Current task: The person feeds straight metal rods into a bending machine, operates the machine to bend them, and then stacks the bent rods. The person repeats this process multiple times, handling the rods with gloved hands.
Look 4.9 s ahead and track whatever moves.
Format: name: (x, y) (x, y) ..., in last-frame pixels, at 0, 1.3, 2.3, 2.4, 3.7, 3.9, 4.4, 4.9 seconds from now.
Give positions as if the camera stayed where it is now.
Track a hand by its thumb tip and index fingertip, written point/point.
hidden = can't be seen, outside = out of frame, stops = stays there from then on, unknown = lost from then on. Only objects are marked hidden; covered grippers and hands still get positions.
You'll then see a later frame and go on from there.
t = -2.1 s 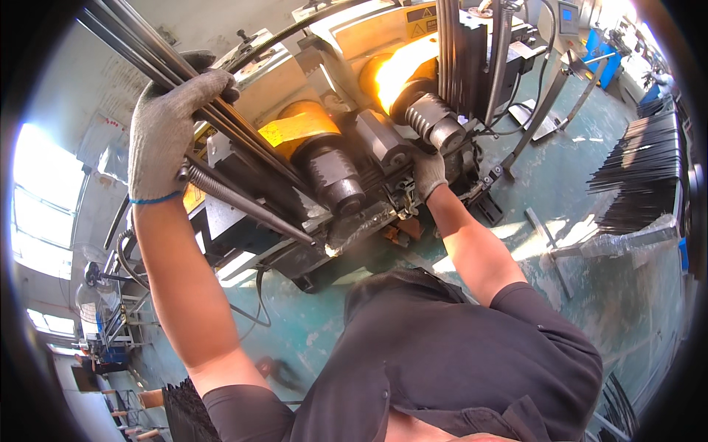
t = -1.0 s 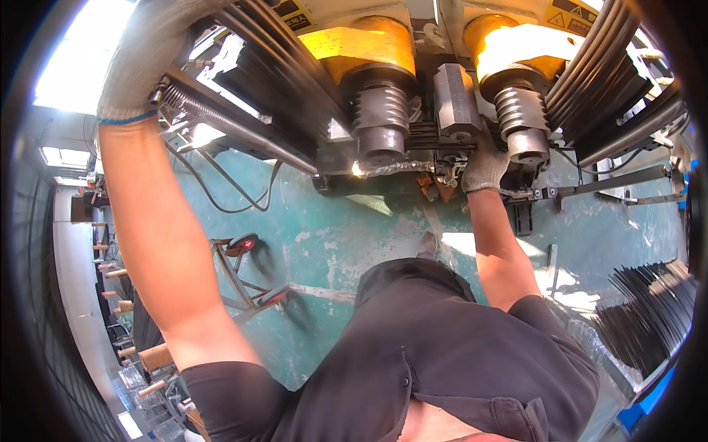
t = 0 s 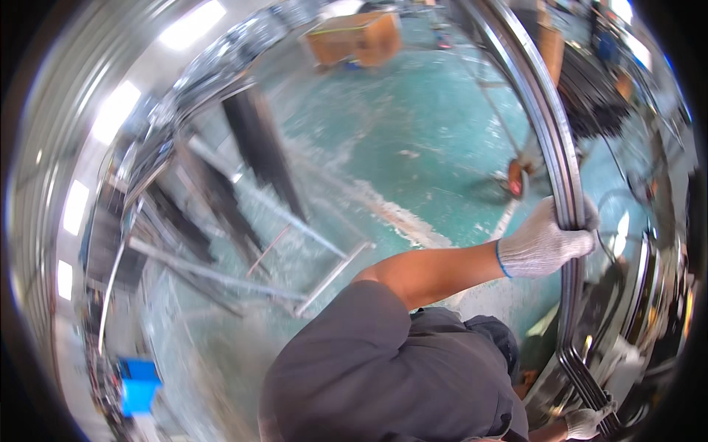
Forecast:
bundle of metal rods: (571, 320) (182, 201) (139, 164) (139, 163) hidden hidden hidden hidden
single straight metal rod: hidden hidden hidden hidden (593, 119) (586, 106) (581, 67) hidden
left hand: (591, 248)/(595, 227) (190, 240)/(197, 236) (190, 255)/(183, 252) (192, 256)/(185, 253) (451, 189)/(453, 188) (497, 164)/(498, 162) (528, 141)/(529, 139) (548, 135)/(547, 134)
right hand: (609, 408)/(616, 398) (134, 133)/(141, 122) (151, 168)/(143, 159) (153, 169)/(144, 156) (613, 180)/(627, 188) (618, 176)/(626, 179) (609, 108)/(611, 109) (604, 93)/(612, 98)

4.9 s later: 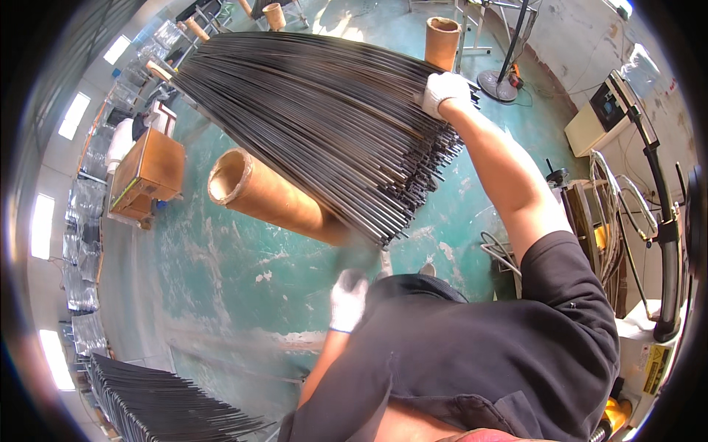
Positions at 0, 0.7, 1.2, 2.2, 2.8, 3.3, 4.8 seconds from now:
bundle of metal rods: hidden hidden hidden (389, 179) (458, 325) (510, 352) (557, 357)
left hand: (365, 282)/(363, 277) (346, 258)/(345, 248) (350, 249)/(350, 243) (402, 282)/(410, 287) (455, 306)/(463, 304) (563, 366)/(571, 360) (603, 293)/(602, 297)
right hand: (418, 98)/(434, 89) (425, 114)/(435, 105) (408, 136)/(417, 127) (486, 329)/(492, 325) outside outside (562, 434)/(561, 435)

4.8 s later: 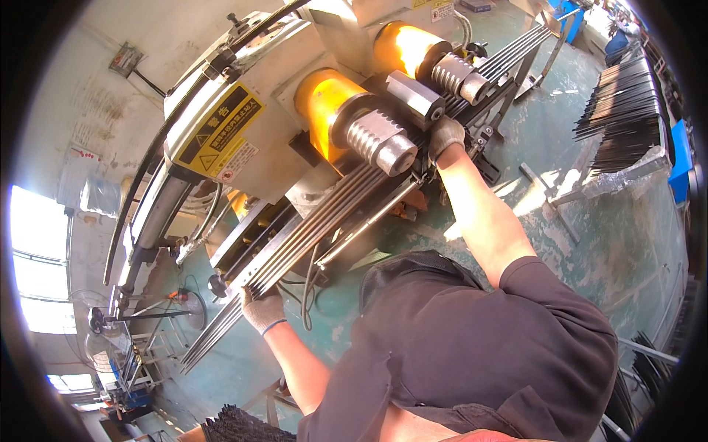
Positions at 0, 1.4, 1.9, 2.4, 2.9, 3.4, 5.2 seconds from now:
bundle of metal rods: (363, 185) (364, 187) (364, 187) (364, 187) (269, 269) (276, 266) (352, 178)
single straight metal rod: hidden (400, 207) (328, 318) (360, 301) (362, 304) (372, 296) (208, 326)
left hand: (240, 283)/(246, 269) (267, 270)/(273, 258) (224, 368)/(235, 364) (184, 363)/(193, 362) (183, 349)/(189, 336) (189, 344)/(193, 336) (252, 348)/(253, 344)
right hand: (429, 129)/(432, 125) (521, 111)/(511, 114) (552, 97)/(542, 92) (579, 139)/(572, 139) (583, 165)/(575, 152) (558, 136)/(552, 138) unknown

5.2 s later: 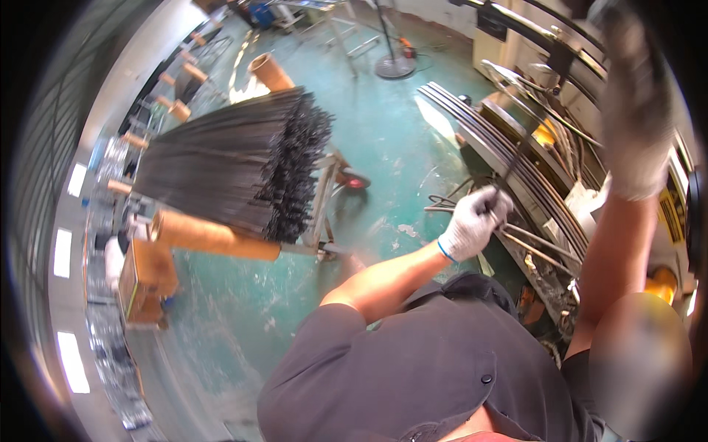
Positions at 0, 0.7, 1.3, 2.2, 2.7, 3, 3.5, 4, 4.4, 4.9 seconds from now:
bundle of metal rods: (542, 193) (542, 193) (542, 193) (542, 193) (542, 193) (542, 193) (542, 193) (542, 193) (542, 193) (662, 290)
single straight metal rod: (522, 149) (345, 200) hidden hidden hidden hidden hidden hidden hidden hidden
left hand: (500, 206)/(502, 207) (286, 167)/(292, 167) (242, 185)/(257, 182) (491, 260)/(498, 259) (501, 245)/(500, 249) (510, 266)/(509, 265) (518, 310)/(518, 309) (535, 280)/(537, 284) (615, 165)/(613, 171) unknown

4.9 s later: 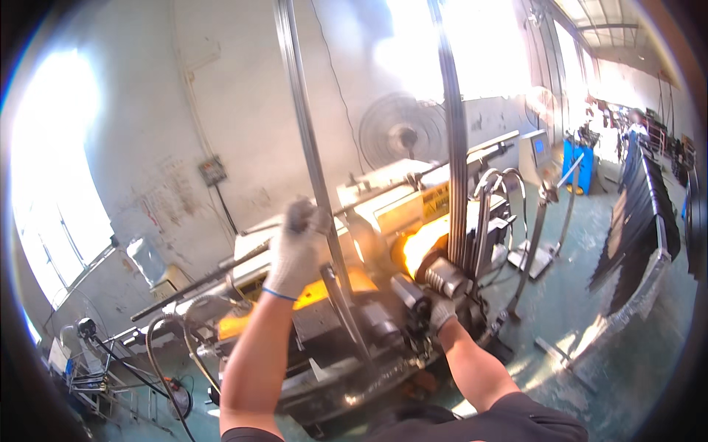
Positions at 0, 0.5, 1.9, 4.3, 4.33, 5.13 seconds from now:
bundle of metal rods: (345, 293) (338, 261) (315, 260) (655, 259) (658, 254) (655, 227)
left hand: (313, 208)/(312, 202) (332, 195)/(323, 193) (314, 187)/(304, 187) (551, 396)/(551, 394) (561, 392)/(559, 390) (662, 239)/(663, 226)
right hand: (423, 287)/(418, 286) (423, 282)/(417, 282) (415, 293)/(411, 292) (667, 264)/(667, 260) (669, 257)/(669, 254) (660, 223)/(659, 220)

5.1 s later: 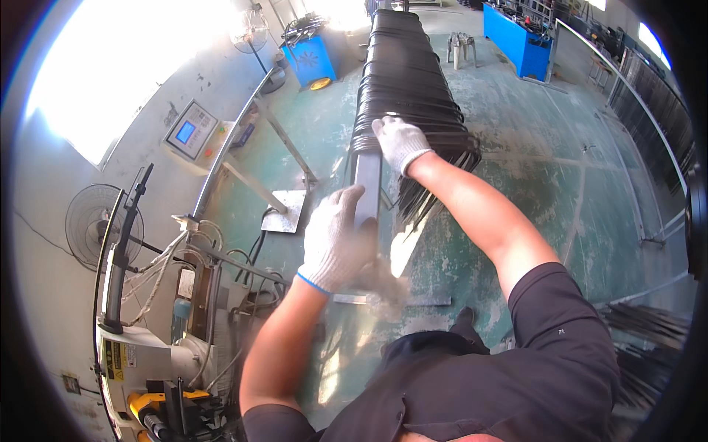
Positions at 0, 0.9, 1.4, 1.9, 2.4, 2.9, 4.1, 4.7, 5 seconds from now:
bundle of metal rods: (382, 137) (414, 92) (408, 57) (377, 41) hidden hidden hidden hidden hidden
left hand: (363, 221)/(354, 189) (378, 88)/(370, 69) (382, 57)/(373, 44) (381, 58)/(372, 47) (388, 89)/(370, 78) (480, 248)/(474, 259) outside outside outside
right hand: (383, 137)/(381, 128) (379, 87)/(376, 71) (383, 56)/(379, 45) (385, 37)/(381, 31) (387, 36)/(382, 28) (412, 158)/(409, 156) (361, 425)/(356, 421) outside unknown

